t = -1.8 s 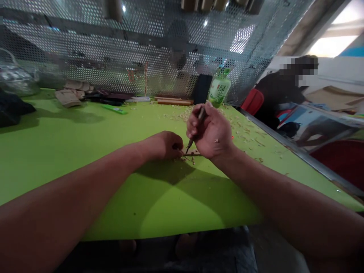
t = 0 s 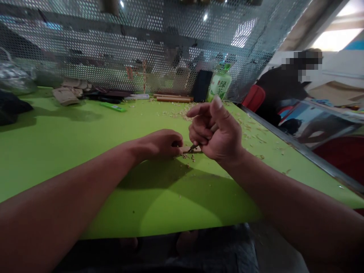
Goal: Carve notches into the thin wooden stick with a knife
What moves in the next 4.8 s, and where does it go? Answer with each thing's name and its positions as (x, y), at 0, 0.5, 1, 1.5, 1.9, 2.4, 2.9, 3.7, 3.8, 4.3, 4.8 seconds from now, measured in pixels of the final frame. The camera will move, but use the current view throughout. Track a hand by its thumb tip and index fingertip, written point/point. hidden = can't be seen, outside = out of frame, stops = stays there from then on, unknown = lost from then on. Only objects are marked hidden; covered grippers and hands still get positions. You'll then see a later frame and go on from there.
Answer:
slim dark metal carving knife: (197, 143) (195, 143) (194, 142) (194, 142) (192, 143) (191, 145) (189, 148) (189, 148) (193, 144) (195, 144) (196, 142)
right hand: (216, 93)/(193, 113) (213, 91)/(194, 114) (217, 90)/(196, 115) (215, 89)/(195, 120) (203, 93)/(195, 124) (197, 101)/(193, 129) (191, 116)/(189, 138) (198, 114)/(194, 139) (209, 100)/(199, 128) (213, 103)/(202, 131) (224, 95)/(209, 126)

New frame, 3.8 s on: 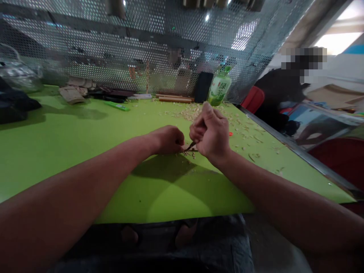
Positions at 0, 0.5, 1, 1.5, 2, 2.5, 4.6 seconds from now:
right hand: (211, 102)/(201, 128) (214, 105)/(203, 130) (224, 98)/(210, 126) (220, 98)/(208, 125) (212, 104)/(205, 128) (212, 107)/(205, 130) (203, 108)/(199, 131)

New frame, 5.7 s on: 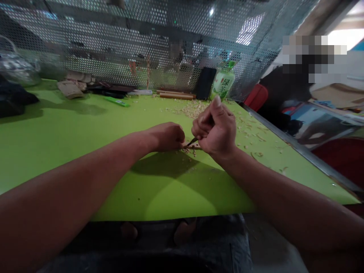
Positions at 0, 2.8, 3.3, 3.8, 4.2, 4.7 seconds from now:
slim dark metal carving knife: (197, 136) (193, 140) (192, 142) (194, 139) (196, 137) (194, 140)
right hand: (223, 92)/(210, 123) (205, 101)/(200, 128) (195, 114)/(197, 134) (204, 102)/(199, 125) (209, 93)/(200, 112) (203, 101)/(198, 124)

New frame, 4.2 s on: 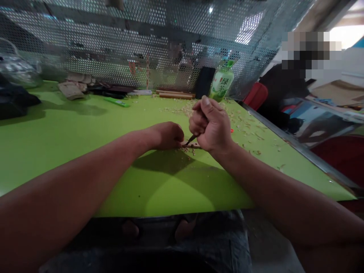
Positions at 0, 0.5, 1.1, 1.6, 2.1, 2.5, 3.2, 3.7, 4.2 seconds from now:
thin notched wooden stick: (188, 146) (188, 146) (188, 145) (183, 142) stops
slim dark metal carving knife: (195, 136) (192, 138) (198, 133) (200, 124) (194, 132) (193, 132) (193, 133) (190, 135) (193, 133)
left hand: (178, 145)/(174, 148) (178, 145)/(173, 148) (179, 145)/(176, 147) (179, 147)/(178, 143) (180, 148)/(181, 141) (182, 148)/(182, 140) (180, 148)/(182, 143) (178, 147)/(179, 144) (181, 147)/(180, 146)
right hand: (206, 93)/(198, 112) (200, 101)/(196, 123) (229, 87)/(205, 109) (203, 95)/(205, 102) (203, 96)/(200, 105) (207, 95)/(200, 105) (204, 97)/(198, 108) (210, 99)/(197, 122) (213, 91)/(205, 114)

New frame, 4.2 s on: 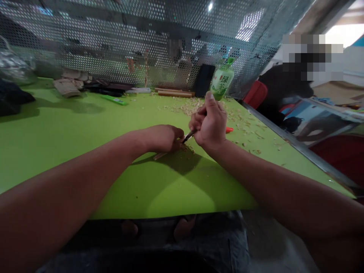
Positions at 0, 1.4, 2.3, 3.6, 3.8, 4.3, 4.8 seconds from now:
slim dark metal carving knife: (193, 132) (189, 135) (198, 123) (192, 131) stops
left hand: (180, 146)/(180, 145) (180, 147)/(181, 144) (178, 147)/(179, 145) (175, 146)/(172, 150) stops
right hand: (214, 88)/(205, 112) (202, 97)/(199, 120) (200, 105)/(197, 119) (207, 96)/(197, 113) (207, 97)/(198, 113) (205, 98)/(198, 117) (205, 102)/(198, 119)

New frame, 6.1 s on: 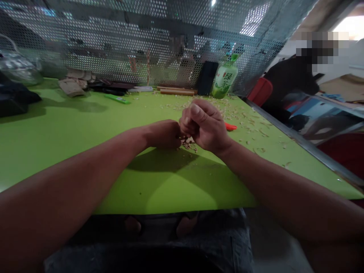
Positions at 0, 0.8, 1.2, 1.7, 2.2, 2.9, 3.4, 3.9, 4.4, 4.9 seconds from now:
thin notched wooden stick: (186, 140) (186, 140) (186, 140) (185, 140) (185, 141) (184, 142) (183, 141) (187, 132) (171, 88) (176, 77)
slim dark metal carving knife: (187, 136) (194, 134) (192, 135) (188, 140) hidden hidden hidden (216, 116) (192, 131) (189, 131)
right hand: (195, 104)/(197, 121) (231, 83)/(214, 117) (221, 85)/(212, 117) (196, 100)/(201, 124) (192, 116)/(200, 136) (192, 119)/(201, 136) (187, 133)/(199, 145) (241, 76)/(225, 106) (187, 117)/(186, 121) (216, 127)/(207, 123)

